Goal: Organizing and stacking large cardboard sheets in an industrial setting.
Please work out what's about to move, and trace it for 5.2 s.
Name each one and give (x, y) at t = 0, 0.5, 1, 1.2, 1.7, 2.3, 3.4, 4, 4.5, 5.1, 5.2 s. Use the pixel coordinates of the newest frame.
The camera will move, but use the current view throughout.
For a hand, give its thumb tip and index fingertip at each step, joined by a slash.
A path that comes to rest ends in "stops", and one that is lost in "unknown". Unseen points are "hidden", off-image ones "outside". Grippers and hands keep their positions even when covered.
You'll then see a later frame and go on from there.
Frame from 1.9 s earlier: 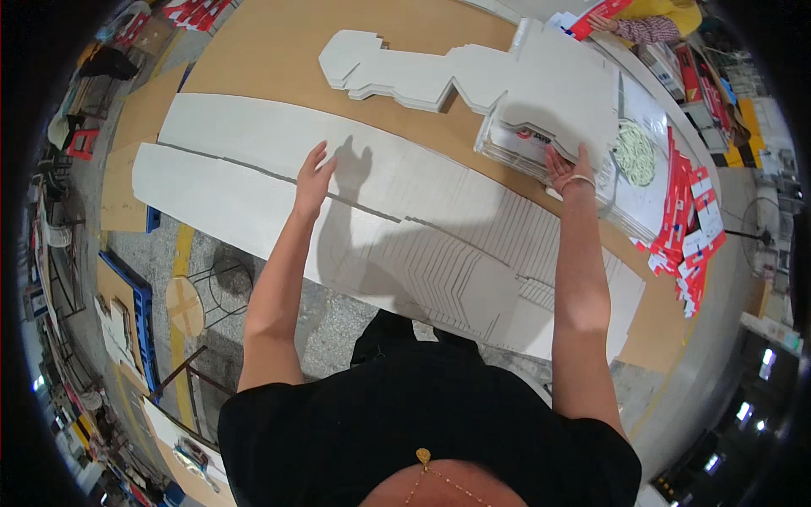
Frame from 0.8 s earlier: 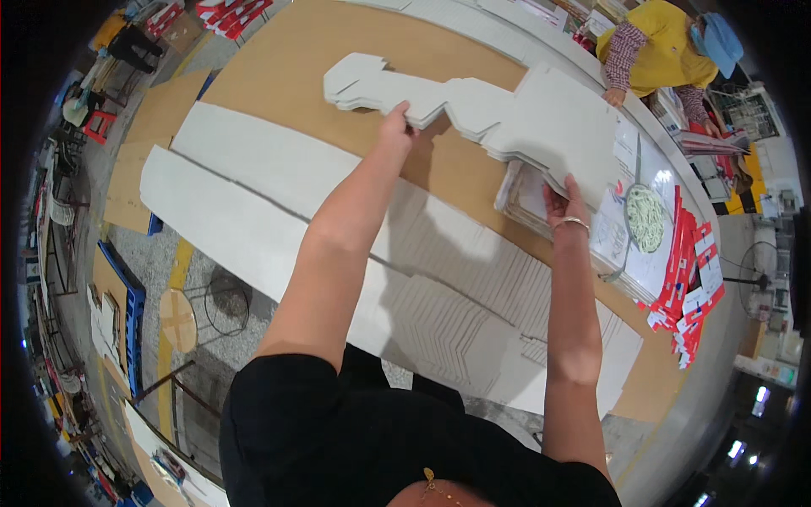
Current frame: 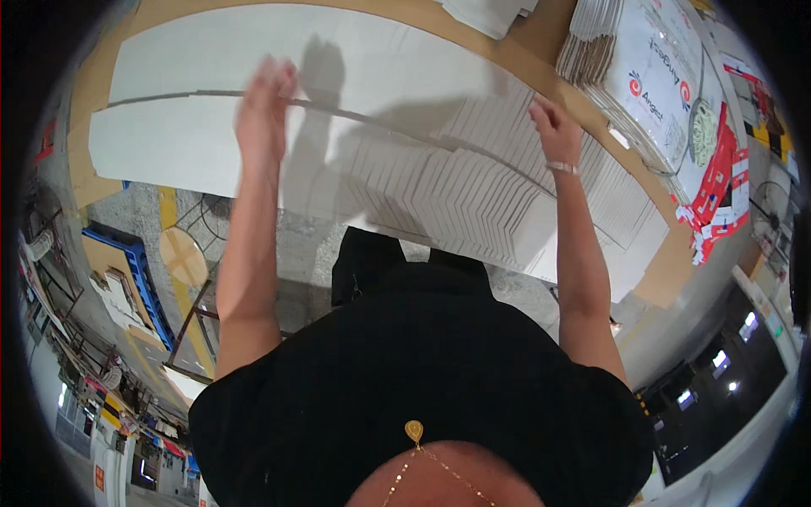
long row of fanned white cardboard sheets: (342, 162) (393, 183) (399, 193) (394, 186) (396, 181) (395, 177) (412, 184) (426, 187) (431, 187) stops
left hand: (277, 74)/(279, 60) (426, 236)/(431, 228) (443, 237)/(422, 217) (439, 220)/(421, 198) (439, 218)/(420, 195) (439, 218)/(417, 192) (446, 220)/(447, 194) (455, 228)/(460, 201) (458, 227)/(471, 203) (464, 232)/(475, 207) (465, 232)/(476, 207)
right hand: (533, 109)/(534, 101) (489, 168)/(490, 151) (486, 164)/(492, 153) (486, 165)/(496, 160) (484, 164)/(494, 159) (481, 158)/(492, 155) (500, 173)/(512, 169) (511, 182)/(523, 176) (516, 186)/(528, 171) (521, 188)/(534, 180) (523, 190)/(537, 183)

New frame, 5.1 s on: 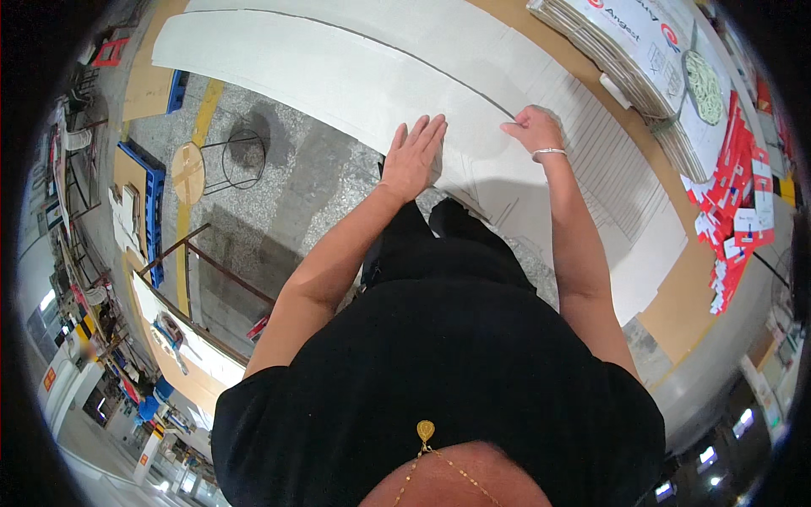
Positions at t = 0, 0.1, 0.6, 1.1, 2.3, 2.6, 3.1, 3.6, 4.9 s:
long row of fanned white cardboard sheets: (399, 96) (401, 96) (404, 96) (408, 102) (409, 112) (423, 109) (474, 145) (407, 109) (419, 116)
left hand: (429, 152)/(443, 123) (431, 153)/(444, 124) (436, 155)/(453, 126) (451, 168)/(470, 140) (459, 177)/(479, 151) (468, 174)/(485, 150) (483, 154)/(485, 141) (491, 164)/(485, 162) (476, 195)/(483, 161)
right hand: (503, 126)/(521, 124) (506, 131)/(525, 129) (508, 132)/(527, 131) (522, 137)/(536, 132) (530, 148)/(544, 145) (541, 153)/(555, 154) (529, 153)/(540, 153) (535, 163)/(547, 160) (538, 157)/(553, 154)

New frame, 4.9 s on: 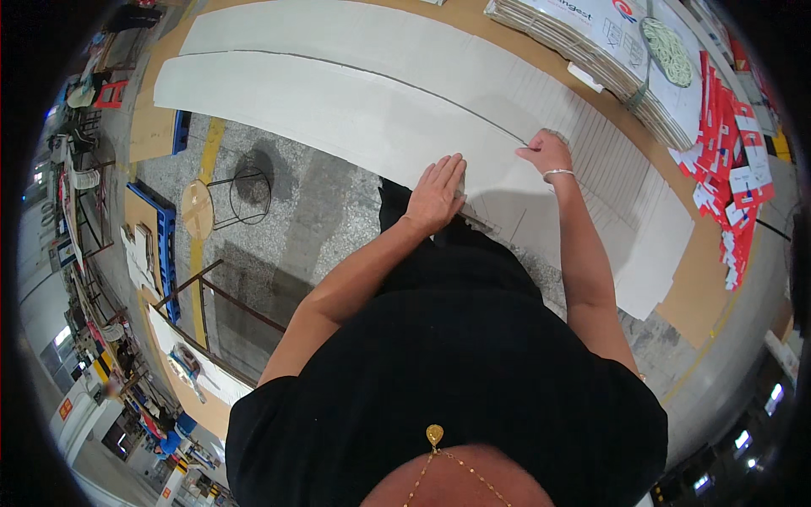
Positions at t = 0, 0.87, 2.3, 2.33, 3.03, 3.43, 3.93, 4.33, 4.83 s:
long row of fanned white cardboard sheets: (399, 131) (399, 128) (402, 130) (402, 130) (402, 131) (404, 132) (408, 134) (420, 135) (454, 157)
right hand: (520, 154)/(535, 149) (513, 149)/(527, 146) (519, 154)/(533, 146) (519, 154)/(533, 146) (519, 151)/(534, 146) (520, 152)/(537, 148) (511, 147)/(530, 146) (517, 148)/(534, 141) (558, 167)/(564, 152)

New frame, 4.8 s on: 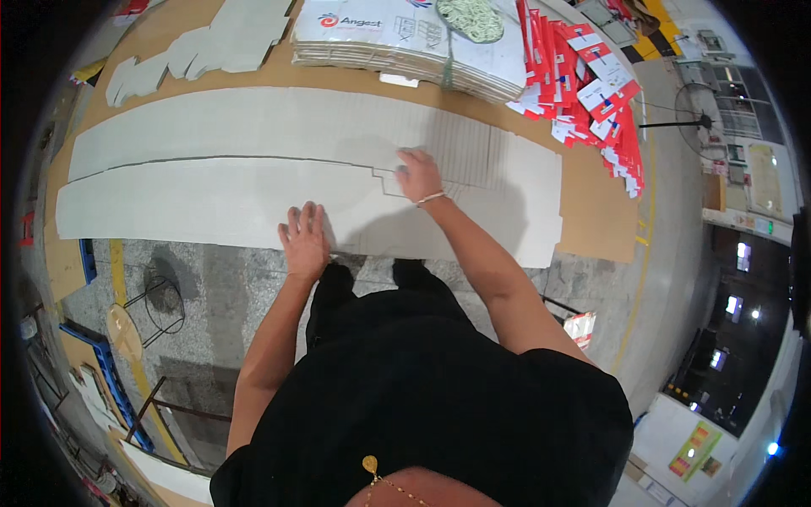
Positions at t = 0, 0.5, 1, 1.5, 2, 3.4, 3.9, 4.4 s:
long row of fanned white cardboard sheets: (304, 203) (365, 221) (383, 223) (389, 223) (381, 223) (330, 210) (309, 204) (289, 197)
left hand: (321, 238)/(319, 208) (434, 260)/(436, 259) (480, 249)/(476, 254) (483, 247)/(481, 252) (456, 249)/(458, 246) (363, 240)/(364, 243) (309, 232)/(311, 237) (277, 228)/(286, 230)
right hand: (399, 172)/(401, 155) (516, 142)/(509, 128) (516, 144)/(506, 131) (512, 142)/(504, 127) (494, 135)/(485, 121) (430, 109)/(418, 93) (396, 104)/(387, 91) (360, 92)/(348, 84)

